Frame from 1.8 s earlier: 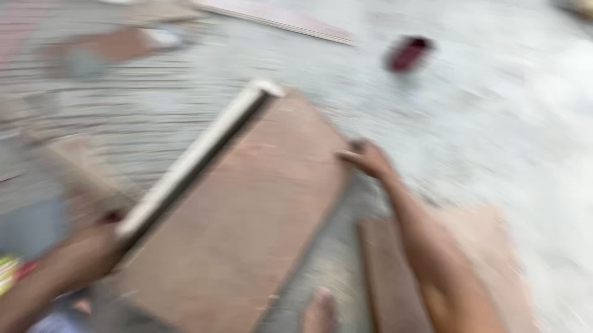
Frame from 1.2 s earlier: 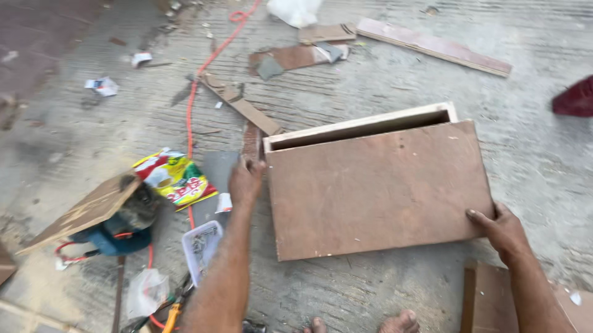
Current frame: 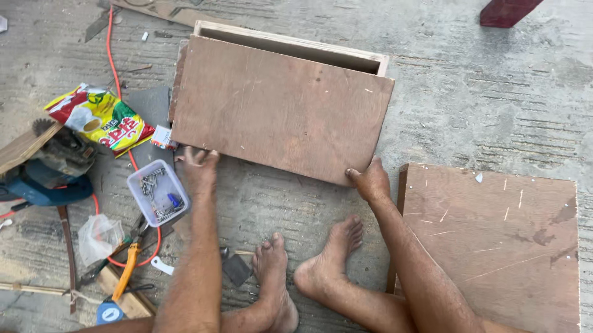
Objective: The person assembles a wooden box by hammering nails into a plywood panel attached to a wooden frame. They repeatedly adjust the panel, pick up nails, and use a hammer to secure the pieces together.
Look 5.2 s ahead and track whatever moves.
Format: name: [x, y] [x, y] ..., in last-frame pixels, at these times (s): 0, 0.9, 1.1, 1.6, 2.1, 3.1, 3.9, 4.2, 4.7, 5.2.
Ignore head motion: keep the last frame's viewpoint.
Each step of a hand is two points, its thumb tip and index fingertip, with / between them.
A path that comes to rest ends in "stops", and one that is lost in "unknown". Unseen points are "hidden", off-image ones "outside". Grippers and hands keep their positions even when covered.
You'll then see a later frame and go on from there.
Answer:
wooden box frame with plywood panel: [280, 104] [271, 115] [268, 113] [280, 114] [279, 113] [273, 114] [313, 95] [310, 88] [312, 91] [318, 86]
left hand: [218, 150]/[193, 140] [285, 185]/[287, 185] [296, 189]/[299, 189] [319, 203]/[321, 212] [333, 210]/[332, 221] [339, 212]/[337, 223] [316, 202]/[317, 210] [281, 185]/[287, 192] [282, 186]/[287, 191] [288, 185]/[293, 191]
right hand: [348, 172]/[371, 161] [352, 182]/[380, 153] [360, 157]/[387, 127] [358, 110]/[384, 74] [361, 115]/[384, 78] [363, 115]/[381, 82] [392, 134]/[419, 122] [379, 167]/[402, 137] [381, 173]/[399, 141] [393, 168]/[406, 140]

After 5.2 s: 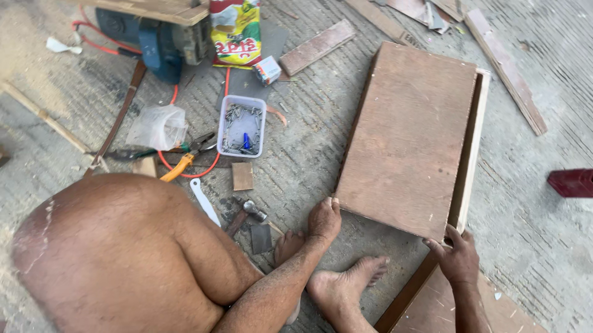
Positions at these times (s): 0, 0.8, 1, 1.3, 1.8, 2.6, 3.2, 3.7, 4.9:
left hand: [336, 198]/[332, 205] [343, 191]/[334, 202] [357, 197]/[337, 203] [363, 202]/[346, 202] [368, 209]/[353, 213] [370, 210]/[355, 215] [372, 214]/[353, 214] [372, 218]/[359, 221] [368, 218]/[354, 220]
right hand: [425, 242]/[446, 227] [418, 242]/[448, 227] [424, 243]/[452, 228] [437, 248]/[462, 236] [446, 250]/[468, 237] [442, 246]/[452, 229] [452, 250]/[469, 237] [443, 255]/[482, 233] [439, 221]/[467, 232]

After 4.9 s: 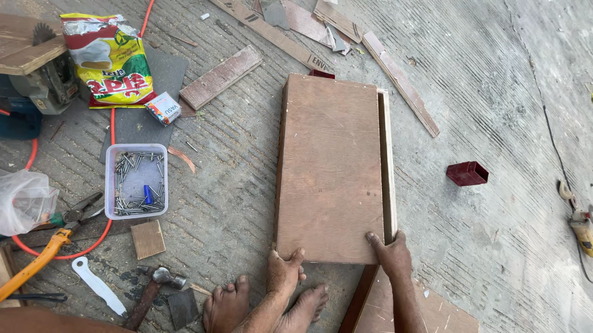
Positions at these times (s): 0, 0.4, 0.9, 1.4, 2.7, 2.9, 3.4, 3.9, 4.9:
wooden box frame with plywood panel: [335, 168] [335, 176] [339, 181] [339, 179] [340, 181] [340, 182] [341, 182] [342, 182] [411, 199]
left hand: [303, 250]/[291, 253] [291, 248]/[275, 248] [290, 247]/[276, 248] [288, 248]/[272, 248] [286, 249]/[275, 251] [285, 249]/[271, 250] [284, 249]/[271, 251] [293, 246]/[275, 249] [368, 279]/[344, 267]
right hand: [368, 235]/[393, 238] [360, 245]/[387, 250] [358, 248]/[386, 255] [362, 252]/[385, 257] [353, 265]/[390, 249] [347, 288]/[377, 255] [346, 281]/[371, 262] [356, 273]/[377, 257] [411, 235]/[429, 220]

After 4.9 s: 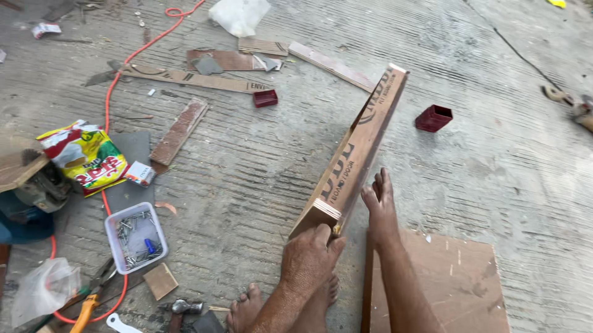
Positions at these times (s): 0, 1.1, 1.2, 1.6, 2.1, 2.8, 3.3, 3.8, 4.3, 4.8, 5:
wooden box frame with plywood panel: [352, 157] [358, 151] [358, 151] [363, 149] [366, 148] [366, 152] [367, 154] stops
left hand: [342, 238]/[324, 238] [347, 227]/[320, 191] [346, 229]/[319, 194] [333, 245]/[314, 193] [339, 246]/[313, 188] [333, 241]/[310, 183] [333, 228]/[305, 182] [326, 225]/[299, 181] [322, 225]/[296, 185] stops
right hand: [367, 187]/[385, 169] [357, 189]/[374, 164] [356, 190]/[373, 165] [351, 191]/[370, 169] [350, 191]/[371, 168] [342, 188]/[365, 167] [335, 188]/[359, 168] [331, 184]/[356, 165] [330, 183]/[353, 165] [325, 184]/[349, 166] [323, 185]/[348, 165]

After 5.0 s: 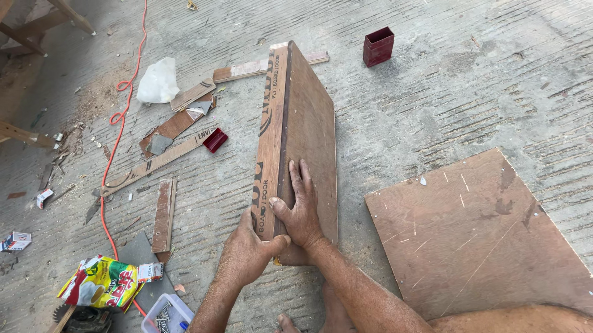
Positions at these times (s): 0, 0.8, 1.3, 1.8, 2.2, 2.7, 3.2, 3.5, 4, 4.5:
wooden box frame with plywood panel: [298, 150] [295, 145] [290, 146] [290, 148] [293, 147] [293, 145] [295, 150] [288, 158] [273, 160] [276, 176]
left hand: [283, 243]/[250, 216] [290, 250]/[249, 212] [285, 274]/[257, 210] [281, 252]/[259, 210] [287, 246]/[262, 204] [288, 242]/[245, 202] [287, 238]/[245, 200] [282, 235]/[239, 197] [246, 228]/[224, 194] [250, 248]/[244, 231]
right hand: [271, 202]/[294, 163] [274, 203]/[297, 162] [278, 203]/[300, 164] [278, 203]/[300, 165] [277, 201]/[299, 161] [276, 197]/[296, 161] [320, 257]/[300, 261] [316, 256]/[287, 245] [298, 227]/[283, 223] [303, 238]/[304, 231]

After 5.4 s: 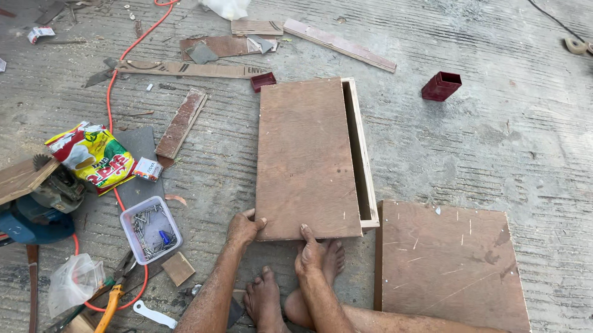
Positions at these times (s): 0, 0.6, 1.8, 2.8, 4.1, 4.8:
left hand: [266, 221]/[260, 212] [270, 219]/[265, 211] [175, 220]/[178, 214] [144, 245]/[148, 240] [263, 198]/[262, 198] [265, 196]/[262, 197]
right hand: [311, 227]/[331, 234] [308, 233]/[320, 239] [292, 225]/[285, 205] [271, 226]/[270, 206] [273, 204]/[270, 198] [270, 203]/[269, 197]

